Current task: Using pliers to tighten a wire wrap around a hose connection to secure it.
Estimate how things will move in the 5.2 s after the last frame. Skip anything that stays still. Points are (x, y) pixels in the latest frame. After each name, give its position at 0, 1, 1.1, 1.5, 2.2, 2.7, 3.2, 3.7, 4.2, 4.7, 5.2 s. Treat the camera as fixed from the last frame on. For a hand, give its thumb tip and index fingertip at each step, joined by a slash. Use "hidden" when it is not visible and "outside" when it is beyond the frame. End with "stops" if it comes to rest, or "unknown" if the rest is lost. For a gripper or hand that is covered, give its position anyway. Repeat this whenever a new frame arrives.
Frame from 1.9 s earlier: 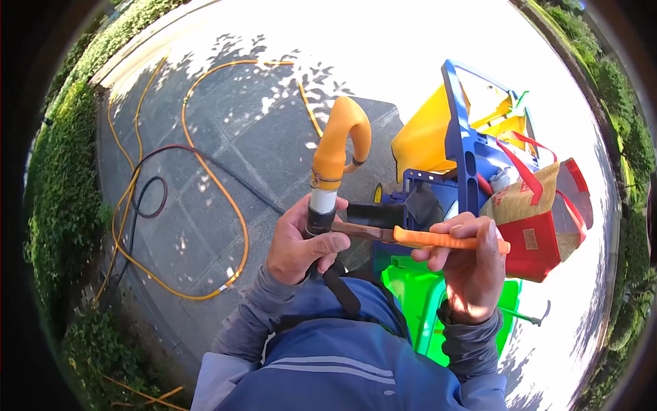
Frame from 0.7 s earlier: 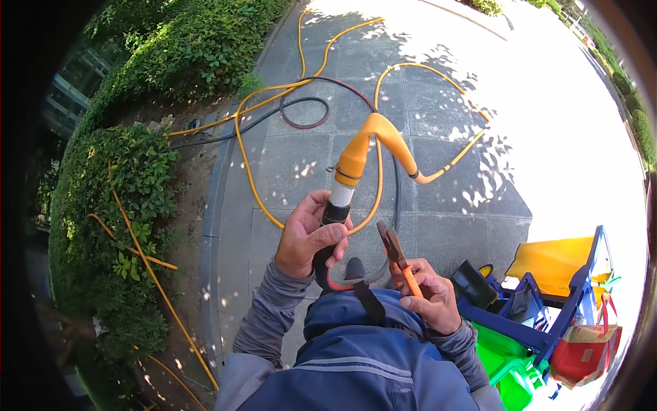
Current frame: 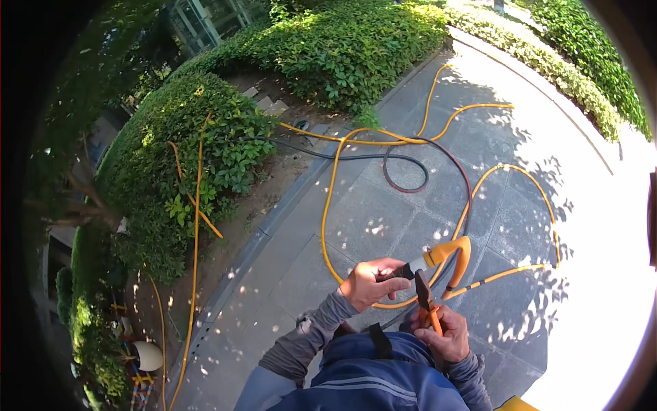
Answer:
orange-handled pliers: (429, 306) (401, 270) (393, 273) (389, 283) (442, 314) (528, 284) (580, 273) (545, 284) (593, 277) (616, 244) hidden
joined yellow and black-red hose with wire-wrapped connector: (419, 265) (410, 295) (403, 296) (397, 306) (444, 215) (554, 187) (603, 206) (584, 75) (626, 155) (640, 187) hidden
left hand: (405, 285)/(406, 267) (404, 318)/(393, 294) (395, 319)/(385, 297) (382, 328)/(374, 304) (417, 239)/(435, 249) (533, 194)/(546, 216) (595, 204)/(588, 224) (583, 94)/(574, 98) (620, 163)/(614, 158) (643, 197)/(640, 188) unknown
right hand: (418, 332)/(420, 319) (406, 295)/(405, 280) (396, 297)/(396, 281) (384, 319)/(390, 295) (436, 339)/(436, 333) (519, 313)/(519, 289) (567, 293)/(581, 280) (534, 297)/(538, 293) (589, 282)/(584, 285) (614, 236)/(615, 245) unknown

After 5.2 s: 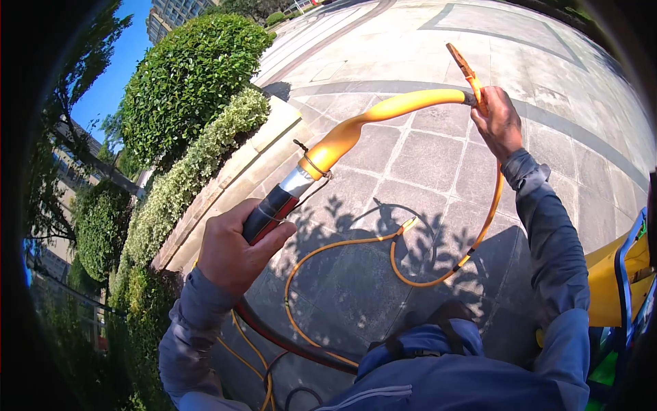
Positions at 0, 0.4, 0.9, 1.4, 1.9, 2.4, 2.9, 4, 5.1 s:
orange-handled pliers: (471, 78) (468, 106) (496, 100) (427, 108) (406, 86) (421, 91) (431, 90) (456, 35) (471, 39)
joined yellow and black-red hose with wire-wrapped connector: (296, 183) (369, 114) (397, 49) (382, 20) (373, 25) (385, 30) (389, 28) (428, 27) (430, 31)
left hand: (289, 229)/(274, 221) (376, 118)/(368, 132) (380, 50)/(401, 73) (351, 35)/(396, 41) (343, 40)/(387, 41) (364, 38)/(387, 46) (364, 38)/(392, 44) (400, 44)/(431, 68) (414, 47)/(432, 72)
right hand: (478, 108)/(483, 97) (469, 126)/(477, 121) (483, 115)/(485, 116) (433, 134)/(427, 116) (418, 114)/(414, 93) (431, 113)/(438, 111) (439, 108)/(446, 112) (439, 47)/(437, 45) (445, 55)/(457, 42)

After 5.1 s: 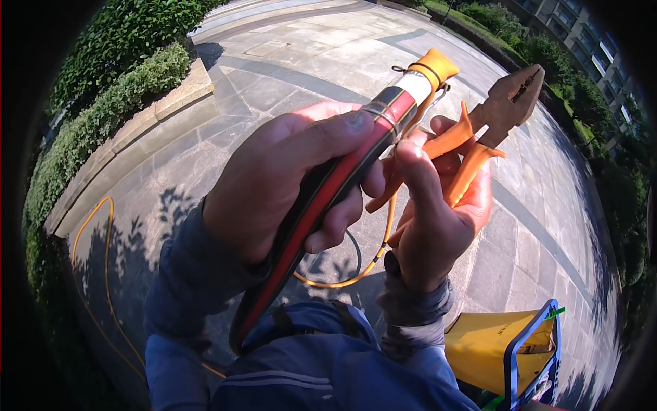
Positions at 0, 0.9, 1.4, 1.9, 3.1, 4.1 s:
orange-handled pliers: (477, 136) (396, 203) (412, 181) (416, 183) (394, 175) (396, 182)
joined yellow and black-red hose with wire-wrapped connector: (414, 87) (368, 36) (351, 34) (337, 44) (358, 65) (325, 85)
left hand: (356, 107)/(366, 172) (289, 64)/(348, 119) (290, 66)/(342, 127) (288, 74)/(317, 160) (303, 93)/(325, 123) (255, 102)/(326, 122)
right hand: (412, 144)/(444, 120) (380, 223)/(370, 197) (390, 205)/(395, 164) (404, 195)/(408, 162) (396, 198)/(400, 163) (405, 192)/(407, 163)

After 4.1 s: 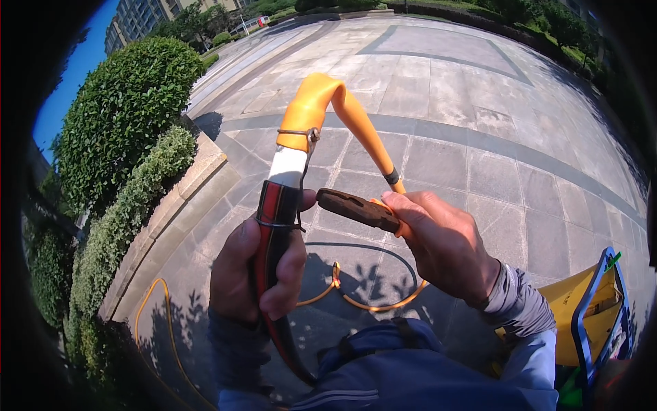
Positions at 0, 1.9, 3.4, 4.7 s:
orange-handled pliers: (390, 219) (180, 92) (273, 304) (257, 304)
joined yellow and black-red hose with wire-wrapped connector: (287, 167) (119, 177) (166, 147) (152, 166)
left hand: (236, 212)/(305, 194) (114, 297)/(147, 246) (168, 269)/(180, 243) (126, 282)/(178, 216)
right hand: (404, 222)/(391, 199) (162, 160)/(141, 125) (325, 327)/(277, 325) (295, 313)/(284, 355)

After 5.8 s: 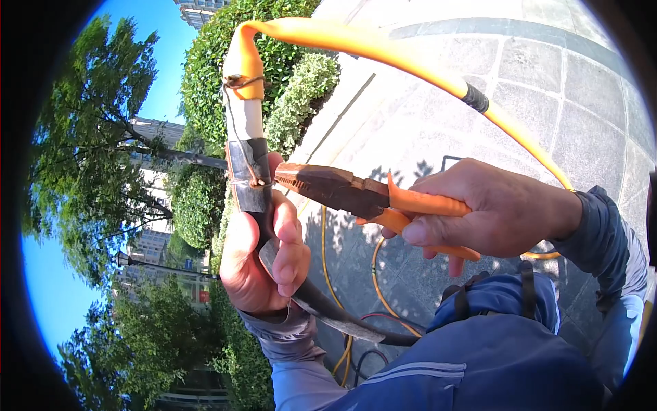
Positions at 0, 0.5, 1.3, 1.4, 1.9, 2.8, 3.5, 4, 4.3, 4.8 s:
orange-handled pliers: (383, 202) (388, 191) (390, 165) (391, 164) (391, 174) (408, 177) (408, 188) (406, 184) (401, 203) (392, 217)
joined yellow and black-red hose with wire-wrapped connector: (244, 119) (263, 105) (293, 104) (293, 101) (284, 114) (297, 112) (297, 125) (299, 133) (291, 165) (287, 167)
left hand: (228, 207)/(266, 154) (257, 193)/(284, 177) (299, 180)/(313, 191) (285, 177)/(311, 189) (251, 193)/(304, 148) (267, 197)/(312, 195) (286, 209)/(309, 209) (262, 210)/(322, 216) (265, 195)/(313, 164) (266, 197)/(310, 158)
right hand: (408, 239)/(410, 241) (428, 225)/(420, 208) (446, 190)/(435, 174) (445, 189)/(422, 167) (440, 173)/(413, 144) (454, 198)/(454, 187) (472, 212)/(454, 192) (466, 201)/(442, 171) (459, 201)/(442, 168) (453, 228)/(429, 184)

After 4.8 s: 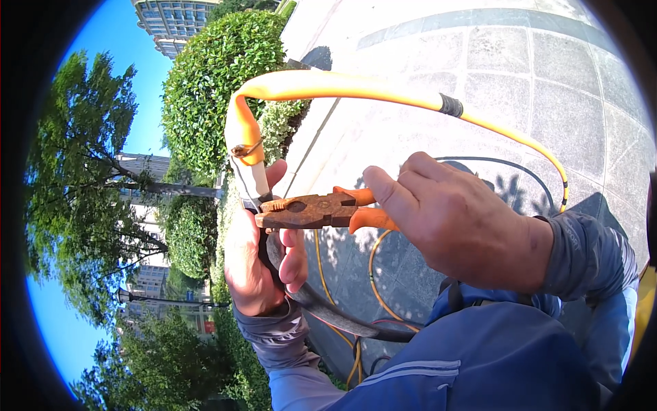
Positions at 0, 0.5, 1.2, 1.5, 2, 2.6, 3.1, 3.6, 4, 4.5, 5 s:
orange-handled pliers: (349, 211) (348, 221) (344, 229) (350, 213) (354, 187) (369, 180) (389, 177) (454, 154) (483, 154) (462, 166) (428, 166)
joined yellow and black-red hose with wire-wrapped connector: (251, 180) (246, 189) (241, 194) (244, 194) (249, 193) (267, 188) (290, 182) (348, 143) (356, 143) (337, 155) (326, 144)
left hand: (233, 206)/(273, 170) (216, 214)/(262, 171) (216, 218)/(272, 177) (224, 221)/(268, 188) (253, 224)/(275, 211) (276, 214)/(296, 218) (280, 206)/(332, 191) (351, 173)/(367, 150) (359, 181)/(362, 151) (339, 193)/(353, 165) (321, 168)/(347, 158)
right hand: (412, 212)/(378, 174) (404, 225)/(382, 179) (391, 241)/(375, 225) (404, 222)/(375, 194) (414, 195)/(382, 155) (429, 186)/(400, 148) (409, 197)/(391, 169) (445, 192)/(437, 148) (474, 170)/(463, 151) (472, 174)/(441, 146) (429, 195)/(419, 171)

